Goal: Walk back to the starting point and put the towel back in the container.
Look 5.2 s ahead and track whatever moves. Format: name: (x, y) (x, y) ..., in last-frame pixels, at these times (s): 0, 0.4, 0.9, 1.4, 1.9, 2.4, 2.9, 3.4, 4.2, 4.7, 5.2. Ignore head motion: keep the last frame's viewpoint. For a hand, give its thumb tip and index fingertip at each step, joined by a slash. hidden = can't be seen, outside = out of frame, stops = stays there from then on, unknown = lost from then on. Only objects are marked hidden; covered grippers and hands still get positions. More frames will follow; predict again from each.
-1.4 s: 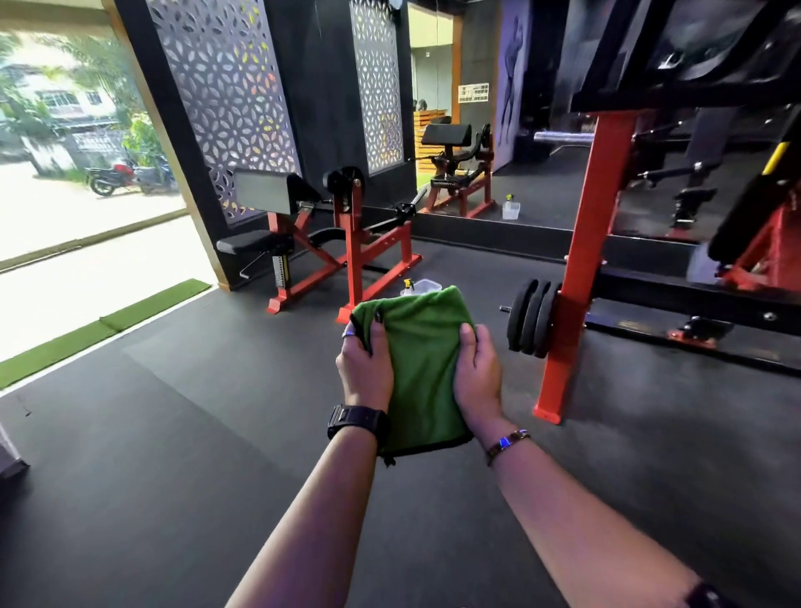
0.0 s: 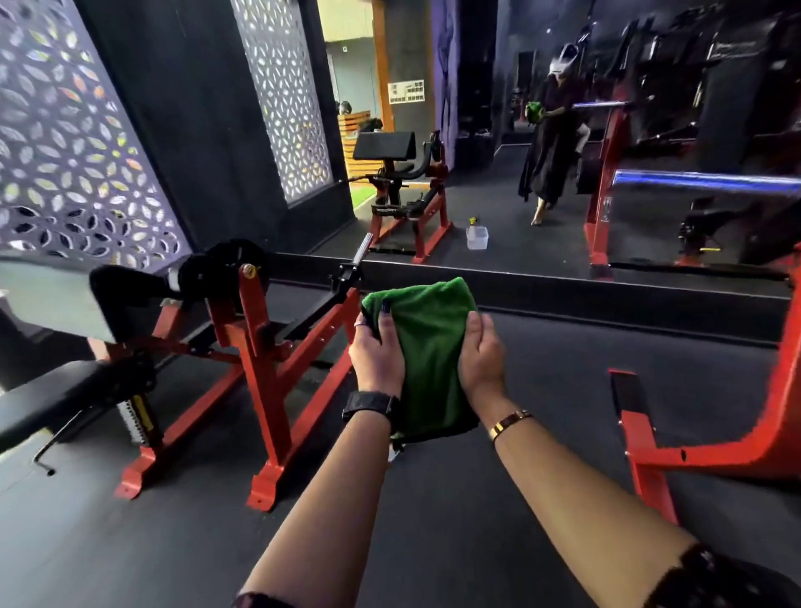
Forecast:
green folded towel: (428, 359) (435, 262) (421, 207) (396, 202) (371, 220) (355, 241) (353, 247) (356, 262) (375, 335) (387, 387) (392, 410)
left hand: (382, 304)/(373, 306) (403, 229)/(394, 240) (395, 186)/(388, 193) (372, 189)/(365, 197) (353, 206)/(343, 223) (344, 239)/(341, 253) (352, 242)/(352, 255) (356, 259)/(356, 273) (374, 347)/(370, 356) (390, 399)/(388, 411) (397, 417)/(393, 433)
right hand: (475, 309)/(463, 319) (463, 231)/(458, 242) (437, 186)/(435, 194) (403, 180)/(400, 191) (364, 201)/(364, 209) (341, 225)/(341, 232) (333, 234)/(334, 241) (339, 256)/(339, 257) (362, 332)/(360, 332) (376, 384)/(373, 385) (384, 404)/(379, 410)

